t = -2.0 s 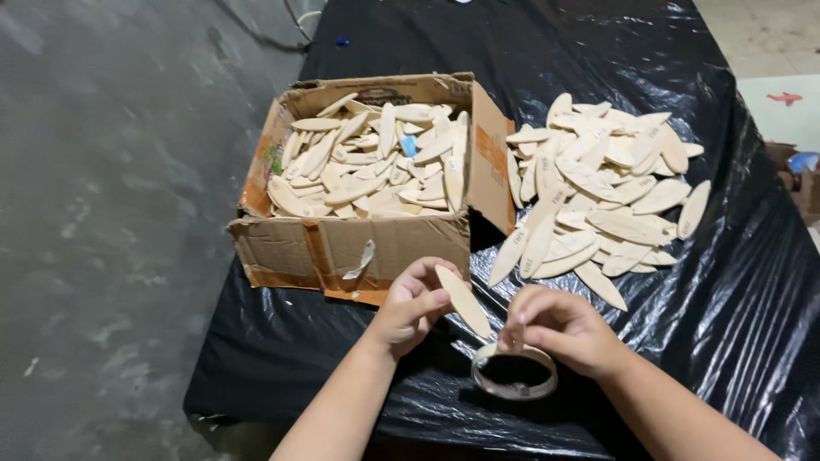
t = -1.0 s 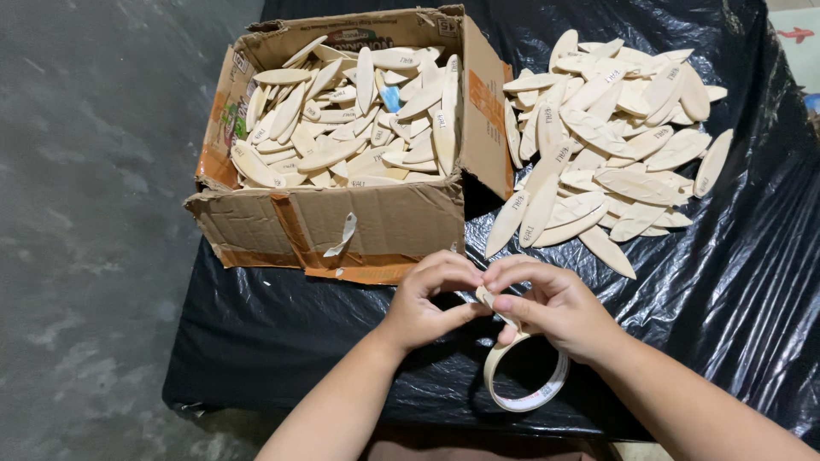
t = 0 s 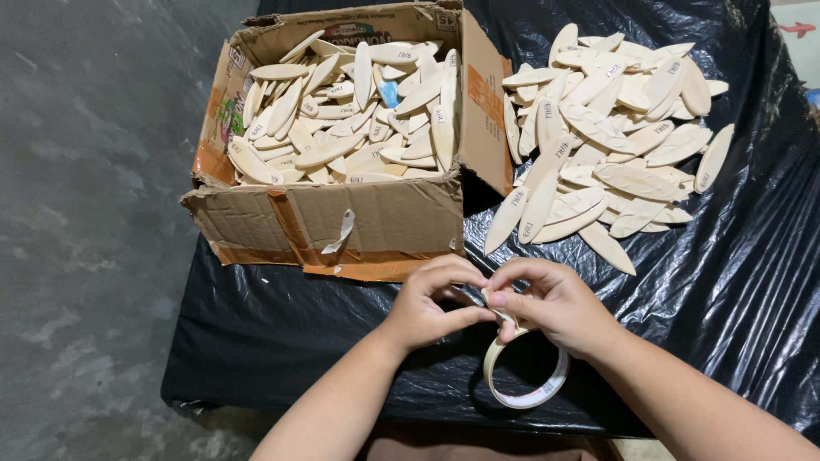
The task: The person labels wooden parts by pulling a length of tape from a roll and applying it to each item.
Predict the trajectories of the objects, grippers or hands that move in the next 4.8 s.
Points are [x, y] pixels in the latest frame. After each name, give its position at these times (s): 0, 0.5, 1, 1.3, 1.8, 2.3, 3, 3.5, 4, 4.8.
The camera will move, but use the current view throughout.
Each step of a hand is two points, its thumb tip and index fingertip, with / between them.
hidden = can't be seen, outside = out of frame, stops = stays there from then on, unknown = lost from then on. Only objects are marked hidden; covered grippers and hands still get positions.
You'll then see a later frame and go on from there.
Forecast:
roll of masking tape: [527, 369] [527, 373] [519, 368] [521, 365] [490, 345] [470, 320] [483, 301] [472, 293] stops
surfboard-shaped wooden piece: [497, 306] [496, 306] [503, 306] [499, 306] [481, 279] [449, 266] [421, 249] [418, 246] [432, 249] [401, 244]
left hand: [493, 314]/[487, 282] [493, 315]/[486, 283] [494, 304]/[491, 281] [491, 295]/[493, 287] [462, 268]/[465, 265] [432, 261]/[435, 254] [388, 235]/[397, 231] [380, 229]/[385, 219] [389, 227]/[429, 219] [369, 229]/[396, 220]
right hand: [491, 301]/[484, 292] [491, 298]/[485, 286] [492, 287]/[491, 270] [494, 294]/[510, 245] [491, 316]/[504, 278] [487, 321]/[501, 283] [493, 299]/[494, 276] [499, 326]/[486, 328] [514, 310]/[504, 327] [485, 306]/[508, 336]

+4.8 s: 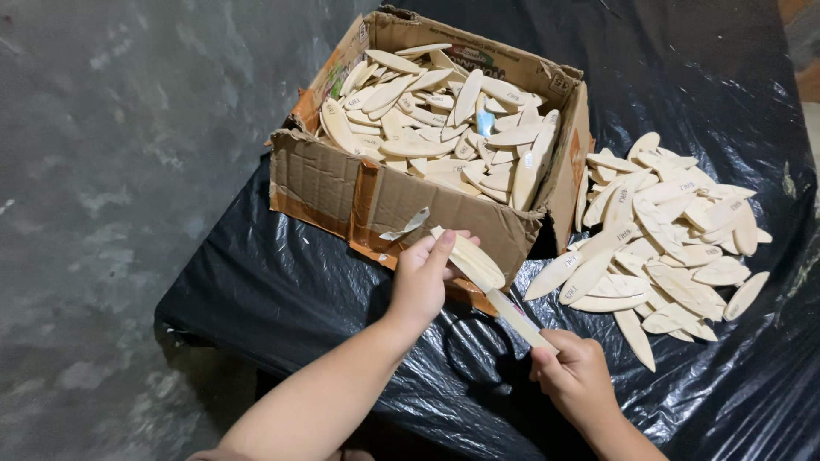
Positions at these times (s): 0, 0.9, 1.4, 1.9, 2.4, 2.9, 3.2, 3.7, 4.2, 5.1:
roll of masking tape: [523, 324] [526, 330] [537, 322] [534, 336] [540, 324] [535, 324] [534, 327] [530, 327] [534, 324] [538, 321]
left hand: [450, 233]/[470, 235] [463, 243]/[472, 227] [459, 238]/[472, 225] [472, 258]/[470, 233] [466, 256]/[467, 231] [463, 256]/[461, 227] [471, 269]/[460, 230] [466, 268]/[459, 229] [474, 276]/[461, 235] [475, 277]/[464, 236]
right hand: [536, 345]/[538, 382] [545, 359]/[537, 388] [552, 362]/[562, 373] [559, 380]/[546, 390] [554, 352]/[573, 370] [549, 348]/[555, 376] [550, 352]/[552, 379] [543, 351]/[553, 378] [549, 351]/[564, 369] [551, 340]/[578, 365]

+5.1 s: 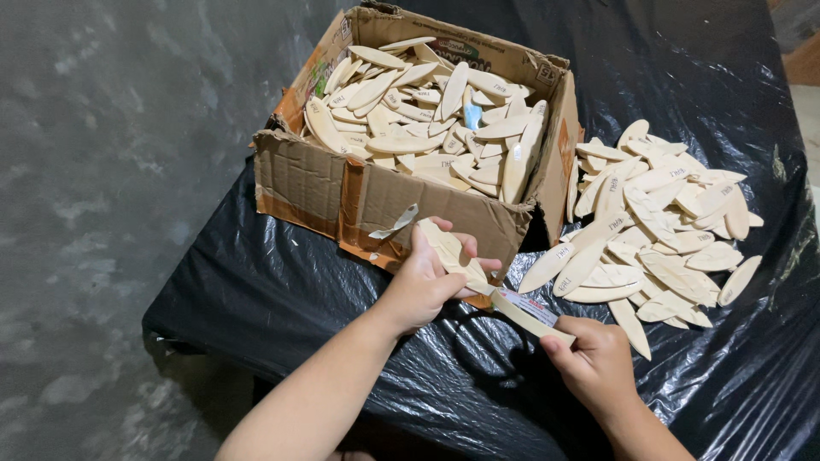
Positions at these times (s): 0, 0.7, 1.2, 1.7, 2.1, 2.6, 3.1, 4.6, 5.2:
roll of masking tape: [532, 316] [534, 317] [532, 318] [530, 328] [532, 321] [540, 314] [531, 294] [535, 314] [545, 319]
surfboard-shaped wooden piece: [452, 255] [450, 251] [452, 251] [460, 254] [463, 249] [449, 246] [453, 255] [485, 291] [474, 284]
left hand: [466, 275]/[453, 234] [472, 271]/[454, 231] [469, 271]/[453, 216] [482, 287]/[459, 228] [488, 298]/[466, 220] [479, 279]/[466, 226] [488, 287]/[486, 253] [504, 332]/[512, 319] [499, 324]/[503, 312]
right hand: [545, 335]/[573, 359] [541, 342]/[560, 352] [539, 349]/[560, 361] [543, 371]/[550, 371] [547, 360]/[548, 359] [550, 346]/[563, 356] [539, 322]/[551, 304] [513, 345]/[511, 335] [508, 336]/[508, 329]

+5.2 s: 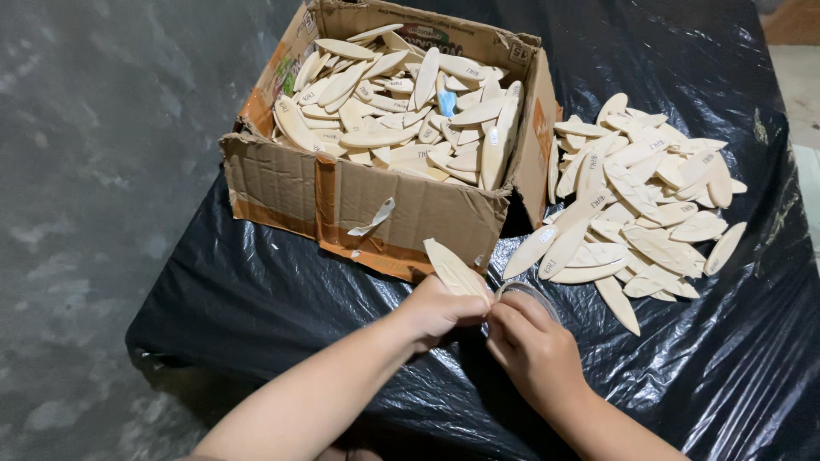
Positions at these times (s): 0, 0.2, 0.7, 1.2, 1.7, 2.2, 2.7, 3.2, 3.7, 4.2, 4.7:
roll of masking tape: [528, 302] [524, 300] [535, 302] [557, 296] [549, 315] [530, 325] [524, 364] [477, 356] [482, 358] [526, 384] [562, 394]
surfboard-shaped wooden piece: [457, 273] [457, 275] [457, 274] [472, 283] [467, 284] [509, 274] [501, 305] [496, 307] [500, 306] [514, 296] [513, 299]
left hand: [484, 310]/[488, 298] [488, 312]/[487, 285] [488, 316]/[482, 294] [489, 321]/[488, 263] [476, 309]/[460, 261] [481, 300]/[479, 261] [481, 287]/[474, 259] [489, 290]/[484, 273] [492, 309]/[484, 278] [487, 298]/[474, 268] [491, 303]/[481, 274]
right hand: [493, 322]/[492, 315] [497, 326]/[501, 312] [552, 314]/[563, 313] [585, 301]/[583, 296] [587, 299]/[600, 292] [552, 303]/[549, 305] [533, 329]/[531, 332] [510, 320]/[505, 320] [513, 322]/[508, 322] [544, 342]/[544, 346] [538, 327]/[541, 325]

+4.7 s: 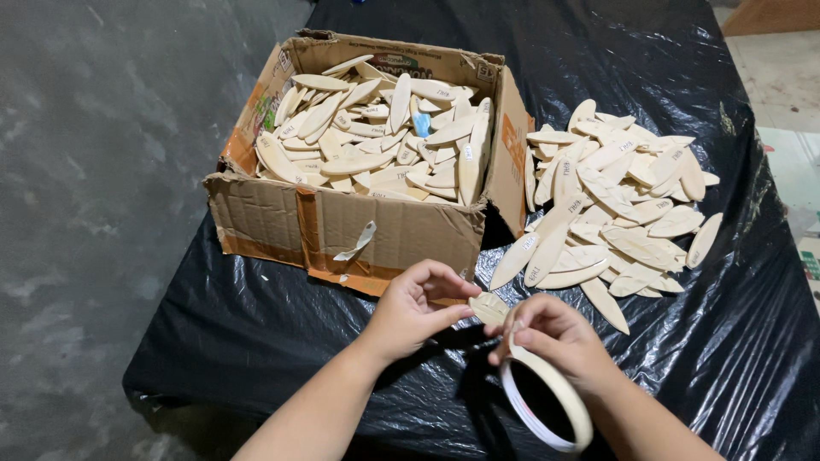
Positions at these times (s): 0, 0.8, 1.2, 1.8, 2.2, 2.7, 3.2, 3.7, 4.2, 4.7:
roll of masking tape: [546, 401] [487, 389] [496, 380] [501, 384] [505, 388] [489, 363] [453, 310] [458, 305] [480, 341] [493, 334]
surfboard-shaped wooden piece: [492, 310] [495, 328] [494, 334] [495, 343] [497, 343] [492, 327] [441, 278] [441, 276] [437, 264] [433, 261]
left hand: [472, 315]/[459, 288] [482, 331]/[472, 305] [486, 335]/[479, 309] [488, 337]/[481, 319] [487, 344]/[489, 322] [486, 329]/[488, 306] [432, 269]/[414, 249] [423, 259]/[406, 250] [412, 254]/[386, 245] [401, 252]/[377, 241]
right hand: [517, 336]/[521, 333] [495, 333]/[501, 329] [493, 330]/[494, 333] [493, 336]/[500, 341] [497, 335]/[531, 328] [505, 327]/[508, 315] [472, 359]/[468, 345] [458, 347]/[466, 344] [485, 347]/[489, 348] [483, 333]/[490, 332]

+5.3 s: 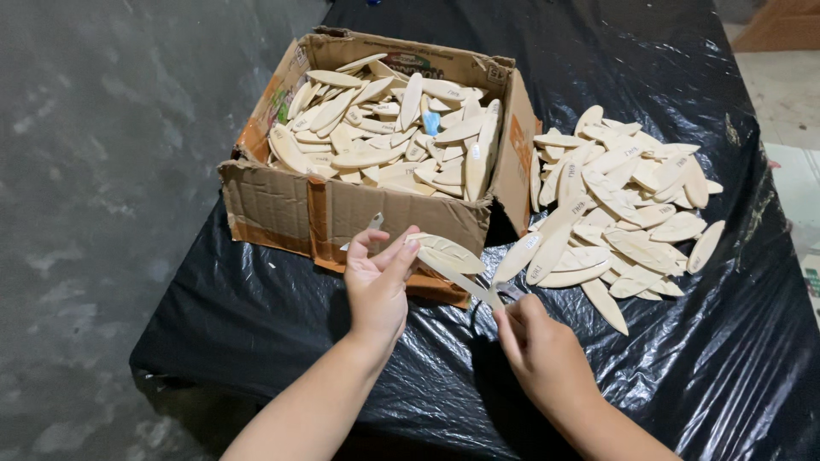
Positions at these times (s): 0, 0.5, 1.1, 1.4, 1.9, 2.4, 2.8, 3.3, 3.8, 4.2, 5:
roll of masking tape: [510, 307] [521, 314] [529, 323] [531, 324] [533, 327] [533, 328] [550, 321] [537, 322] stops
surfboard-shaped wooden piece: [447, 254] [453, 258] [458, 265] [461, 267] [472, 280] [479, 286] [467, 273] [472, 281] [463, 277] [457, 267] [460, 271]
left hand: [414, 246]/[384, 239] [419, 249]/[396, 247] [429, 252]/[409, 252] [427, 251]/[408, 246] [464, 280]/[441, 235] [466, 287]/[461, 254] [451, 271]/[459, 248] [450, 262]/[472, 261] [459, 275]/[472, 259] [453, 268]/[461, 250] [455, 270]/[462, 253]
right hand: [496, 323]/[512, 327] [497, 333]/[475, 291] [502, 334]/[481, 293] [500, 338]/[479, 299] [501, 346]/[482, 306] [503, 347]/[485, 305] [518, 341]/[497, 292] [511, 345]/[486, 296] [509, 341]/[496, 296] [510, 337]/[487, 303] [514, 339]/[490, 304]

